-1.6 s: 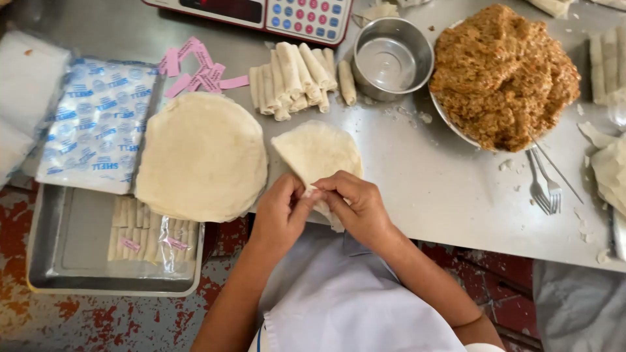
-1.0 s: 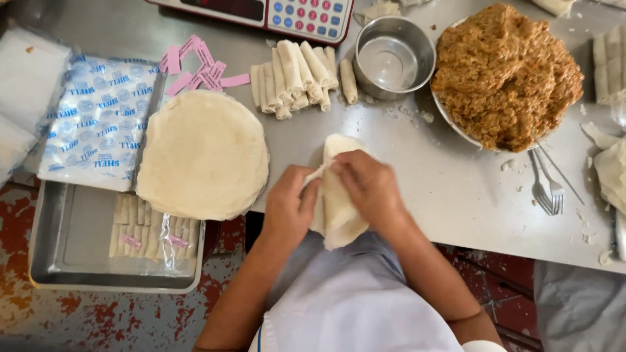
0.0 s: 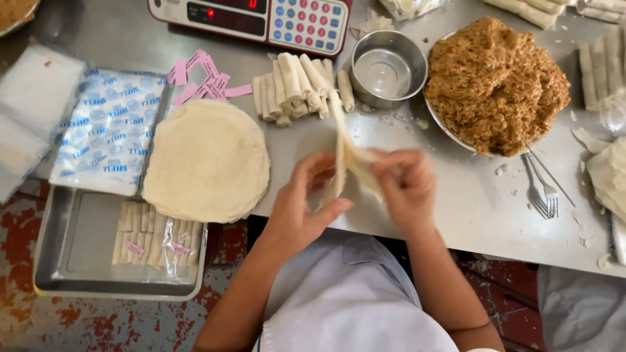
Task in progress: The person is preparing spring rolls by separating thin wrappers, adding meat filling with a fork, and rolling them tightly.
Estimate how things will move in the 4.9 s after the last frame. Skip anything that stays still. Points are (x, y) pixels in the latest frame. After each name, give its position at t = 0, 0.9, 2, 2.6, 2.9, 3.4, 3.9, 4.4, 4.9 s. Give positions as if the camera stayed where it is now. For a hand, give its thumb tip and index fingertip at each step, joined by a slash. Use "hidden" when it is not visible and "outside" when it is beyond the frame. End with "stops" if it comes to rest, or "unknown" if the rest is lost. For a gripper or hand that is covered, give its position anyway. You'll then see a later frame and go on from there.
small stack of thin wrappers: (354, 164) (364, 178) (371, 178) (367, 176) (366, 176) (365, 176) (371, 177) (363, 184) (369, 182)
thin round wrapper: hidden (188, 180) (212, 160) stops
left hand: (356, 205)/(327, 155) (156, 167)/(136, 159) (350, 203)/(351, 210) (350, 215)/(340, 196) (338, 213)/(337, 201) (341, 211)/(332, 194) (346, 192)/(313, 160) (338, 205)/(332, 211) (339, 197)/(328, 165)
right hand: (372, 169)/(380, 164) (393, 165)/(407, 167) (359, 204)/(358, 202) (353, 213)/(349, 214) (349, 215)/(348, 214) (357, 211)/(355, 216) (388, 199)/(384, 200) (374, 202)/(369, 202) (373, 192)/(369, 183)

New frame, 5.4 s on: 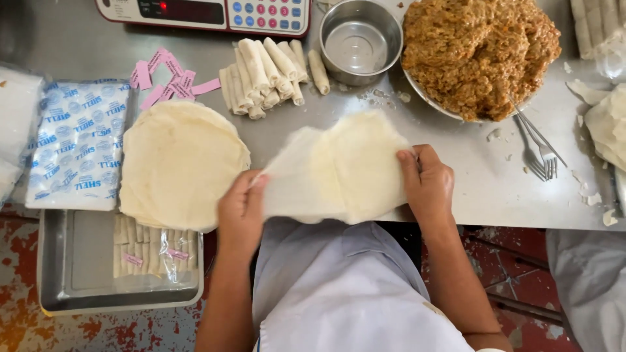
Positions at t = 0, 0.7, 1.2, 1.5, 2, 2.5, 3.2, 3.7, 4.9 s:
small stack of thin wrappers: (364, 166) (365, 164) (377, 166) (365, 169) (368, 170) (381, 199) (366, 178) (350, 185) (339, 140)
thin round wrapper: (301, 178) (213, 167) stops
left hand: (260, 178)/(271, 173) (310, 184)/(299, 174) (335, 190)/(335, 171) (336, 194)/(333, 173) (357, 202)/(348, 186) (332, 192)/(327, 177) (327, 130)/(351, 137) (337, 109)/(354, 124) (312, 148)/(318, 148)
right hand: (403, 153)/(406, 161) (338, 205)/(340, 202) (339, 194)/(355, 179) (364, 176)/(358, 180) (358, 193)/(355, 191) (417, 176)/(409, 180) (324, 117)/(357, 131) (331, 112)/(348, 127) (322, 148)/(328, 142)

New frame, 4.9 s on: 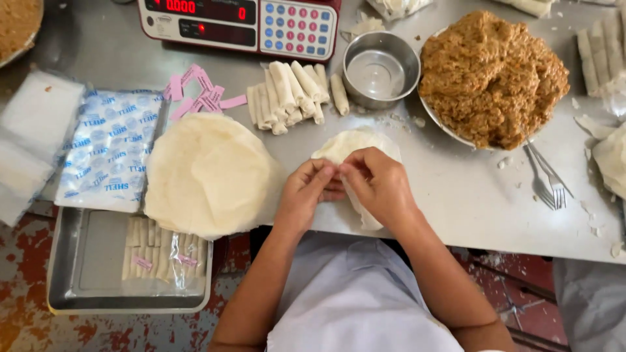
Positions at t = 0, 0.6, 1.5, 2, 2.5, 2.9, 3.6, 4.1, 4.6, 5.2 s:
small stack of thin wrappers: (356, 161) (362, 172) (355, 191) (355, 206) (365, 178) (380, 187) (364, 178) (360, 177) (360, 199) (329, 185)
thin round wrapper: hidden hidden hidden hidden (235, 178) (210, 177) stops
left hand: (330, 167)/(335, 168) (332, 181)/(334, 184) (310, 184)/(313, 180) (350, 175)/(346, 173) (181, 161)/(182, 161) (319, 165)/(325, 142) (327, 182)/(332, 180) (313, 182)/(316, 184) (327, 198)/(347, 189) (307, 200)/(300, 167)
right hand: (340, 168)/(346, 163) (357, 178)/(354, 179) (376, 175)/(365, 162) (356, 172)/(360, 157) (407, 155)/(405, 160) (419, 201)/(418, 165) (345, 194)/(354, 185) (390, 181)/(393, 179) (378, 167)/(384, 162) (579, 113)/(582, 118)

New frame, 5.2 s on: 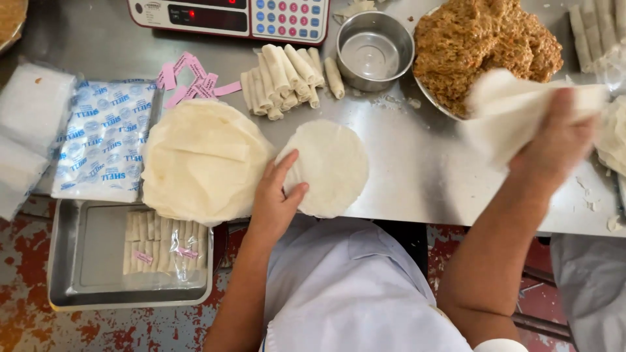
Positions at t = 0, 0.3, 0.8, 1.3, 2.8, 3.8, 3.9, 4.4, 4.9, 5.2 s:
small stack of thin wrappers: (325, 168) (321, 171) (324, 161) (327, 158) (335, 189) (343, 161) (340, 169) (349, 175) (357, 170) (357, 170)
thin round wrapper: (518, 115) (349, 75) (211, 140) stops
left hand: (304, 184)/(295, 152) (302, 181)/(273, 149) (286, 192)/(272, 167) (288, 193)/(284, 177) (310, 193)/(266, 143) (295, 165)/(288, 148) (297, 155)/(287, 137) (307, 166)/(298, 142) (328, 178)/(316, 157) (328, 175)/(316, 152)
right hand: (570, 87)/(573, 93) (376, 106)/(386, 56) (308, 204)/(308, 192) (319, 184)/(317, 181) (355, 177)/(346, 180) (317, 197)/(317, 200) (314, 209)/(317, 214) (337, 218)/(338, 206) (339, 177)/(337, 180) (345, 172)/(343, 172)

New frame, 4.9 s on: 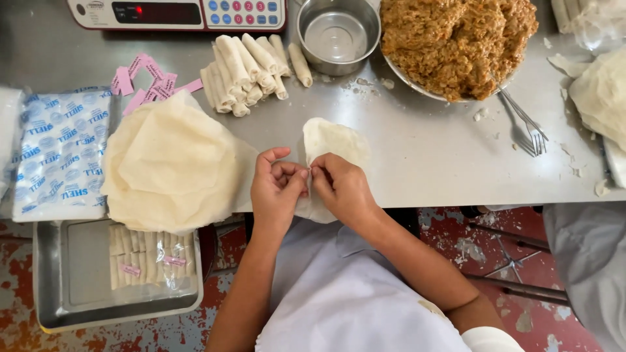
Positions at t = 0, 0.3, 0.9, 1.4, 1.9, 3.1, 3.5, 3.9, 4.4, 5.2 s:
small stack of thin wrappers: (333, 161) (332, 161) (334, 168) (318, 179) (315, 160) (325, 190) (332, 163) (333, 159) (332, 156) (340, 144)
left hand: (304, 173)/(288, 152) (303, 170)/(288, 147) (314, 172)/(314, 170) (284, 160)/(271, 142) (262, 171)/(262, 151) (290, 133)/(306, 130) (322, 117)/(333, 129) (312, 115)/(328, 135) (293, 156)/(307, 149) (302, 166)/(310, 165)
right hand: (315, 170)/(314, 174) (319, 165)/(317, 165) (319, 166)/(318, 172) (329, 162)/(323, 171) (331, 165)/(330, 163) (280, 104)/(291, 98) (292, 114)/(323, 119) (322, 88)/(353, 111) (294, 130)/(298, 129) (311, 164)/(312, 164)

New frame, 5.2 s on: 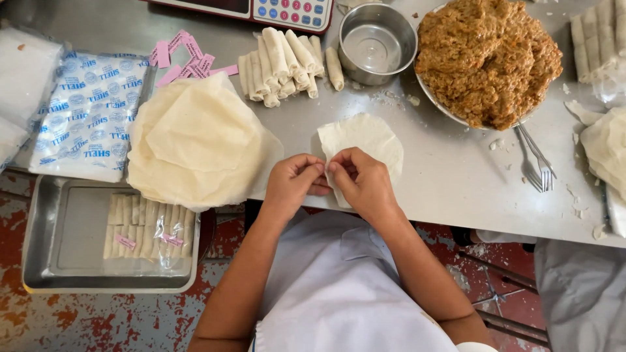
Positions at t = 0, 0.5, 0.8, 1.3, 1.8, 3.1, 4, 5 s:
small stack of thin wrappers: (362, 152) (362, 153) (364, 154) (366, 153) (358, 160) (362, 155) (384, 145) (350, 164)
thin round wrapper: hidden hidden hidden hidden hidden hidden (325, 151) (219, 139)
left hand: (323, 166)/(329, 167) (328, 167)/(335, 169) (323, 165)/(329, 168) (323, 159)/(325, 163) (338, 148)/(342, 151) (356, 139)/(362, 136) (298, 128)/(302, 130) (364, 189)/(356, 184)
right hand: (331, 166)/(332, 166) (336, 168)/(339, 168) (348, 163)/(349, 168) (349, 161)/(354, 157) (351, 150)/(356, 120) (369, 137)/(375, 126) (425, 115)/(425, 121) (359, 77)/(369, 60)

